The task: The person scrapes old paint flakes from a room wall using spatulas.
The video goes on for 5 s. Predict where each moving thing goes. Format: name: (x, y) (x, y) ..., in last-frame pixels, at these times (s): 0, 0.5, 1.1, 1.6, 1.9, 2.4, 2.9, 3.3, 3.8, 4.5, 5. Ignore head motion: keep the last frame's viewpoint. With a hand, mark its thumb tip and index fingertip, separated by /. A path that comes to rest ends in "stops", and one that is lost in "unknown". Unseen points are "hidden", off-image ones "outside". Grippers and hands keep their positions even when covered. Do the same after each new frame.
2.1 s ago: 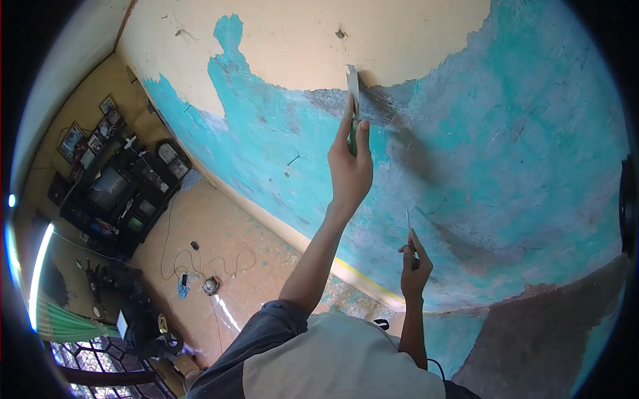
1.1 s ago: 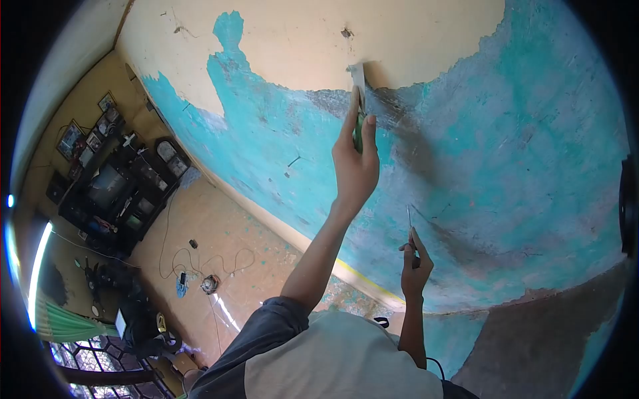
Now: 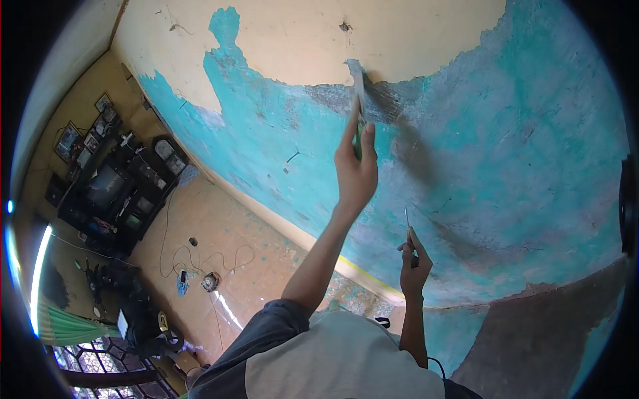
green-handled wide spatula: (360, 110) (364, 120) (348, 100) (358, 115) (345, 93) (365, 113) (369, 111) (361, 107) (359, 112) (359, 115) (353, 102)
left hand: (372, 130)/(355, 103) (373, 137)/(358, 111) (358, 114)/(346, 90) (366, 132)/(353, 108) (354, 105)/(339, 81) (372, 143)/(359, 108) (378, 135)/(363, 99) (372, 134)/(356, 103) (368, 132)/(354, 103) (365, 133)/(351, 103) (361, 120)/(347, 90)

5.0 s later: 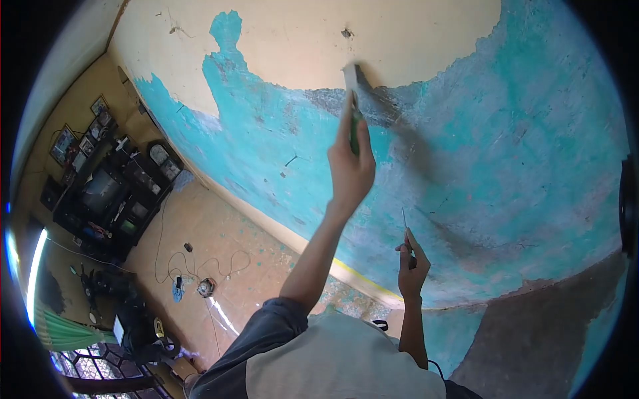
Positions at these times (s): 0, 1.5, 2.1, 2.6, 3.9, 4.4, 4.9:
green-handled wide spatula: (353, 106) (356, 117) (357, 113) (358, 120) (366, 137) (357, 123) (359, 131)
left hand: (362, 123)/(348, 95) (365, 135)/(351, 108) (366, 128)/(351, 101) (368, 133)/(353, 106) (372, 152)/(357, 125) (367, 137)/(353, 112) (366, 145)/(355, 118)

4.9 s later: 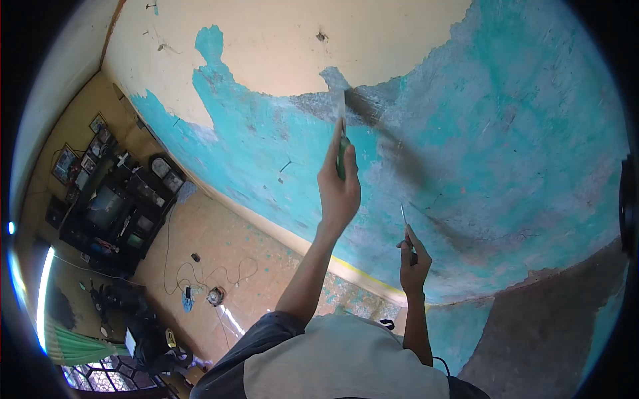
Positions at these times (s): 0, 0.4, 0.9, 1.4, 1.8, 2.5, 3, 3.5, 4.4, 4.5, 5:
green-handled wide spatula: (342, 133) (346, 132) (330, 116) (343, 128) (333, 118) (324, 112) (339, 117) (359, 142) (355, 119) (346, 105) (358, 141)
narrow scraper with brown handle: (407, 234) (405, 233) (404, 233) (402, 233) (404, 231) (400, 231) (395, 229) (400, 232) (406, 231) (407, 231) (403, 235)
left hand: (350, 146)/(338, 120) (353, 148)/(341, 122) (340, 130)/(327, 106) (349, 144)/(337, 116) (340, 133)/(327, 106) (332, 125)/(320, 100) (347, 135)/(334, 106) (363, 160)/(353, 130) (362, 136)/(353, 104) (355, 129)/(345, 99) (366, 151)/(358, 121)
right hand: (404, 245)/(409, 227) (402, 244)/(406, 227) (402, 243)/(405, 227) (400, 243)/(403, 226) (402, 241)/(405, 225) (397, 242)/(400, 225) (394, 242)/(396, 223) (398, 243)/(402, 225) stops

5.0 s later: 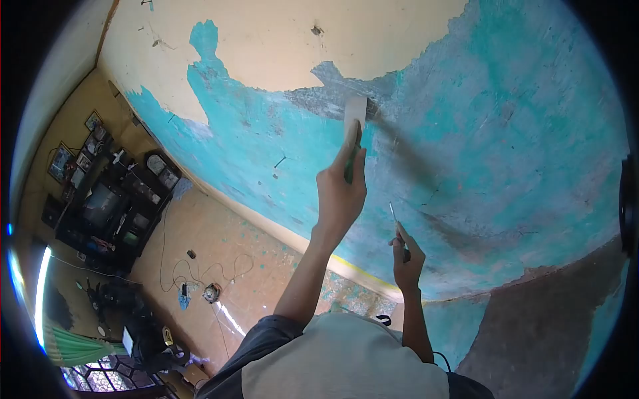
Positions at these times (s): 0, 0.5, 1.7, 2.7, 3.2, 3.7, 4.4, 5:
green-handled wide spatula: (353, 136) (336, 101) (334, 120) (328, 247) (343, 264) (364, 247) (368, 152) (360, 148)
narrow scraper with brown handle: (398, 231) (403, 237) (399, 235) (339, 261) (348, 294) (306, 267) (282, 158) (253, 131)
left hand: (362, 147)/(353, 116) (342, 119)/(334, 90) (339, 135)/(333, 107) (340, 264)/(346, 265) (345, 292)/(352, 288) (309, 271)/(316, 271) (286, 170)/(280, 156) (264, 134)/(255, 132)
right hand: (396, 240)/(400, 222) (401, 247)/(404, 230) (396, 246)/(400, 228) (354, 269)/(350, 249) (346, 276)/(335, 279) (364, 253)/(360, 253) (365, 173)/(380, 144) (357, 168)/(368, 139)

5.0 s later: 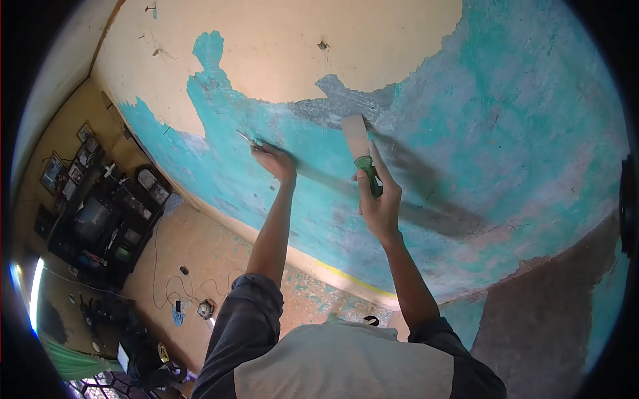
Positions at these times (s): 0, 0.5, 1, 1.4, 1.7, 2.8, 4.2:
green-handled wide spatula: (361, 155) (354, 142) (340, 126) (344, 127) (348, 129) (343, 122) (349, 121)
left hand: (264, 145)/(254, 143) (263, 145)/(255, 143) (264, 145)/(256, 144) (264, 144)/(257, 144) (264, 144)/(256, 144) (262, 144)/(256, 144) (248, 144)/(247, 147)
right hand: (360, 173)/(369, 146) (349, 159)/(363, 132) (345, 131)/(337, 122) (352, 136)/(345, 125) (356, 135)/(348, 124) (352, 129)/(342, 118) (364, 126)/(347, 117)

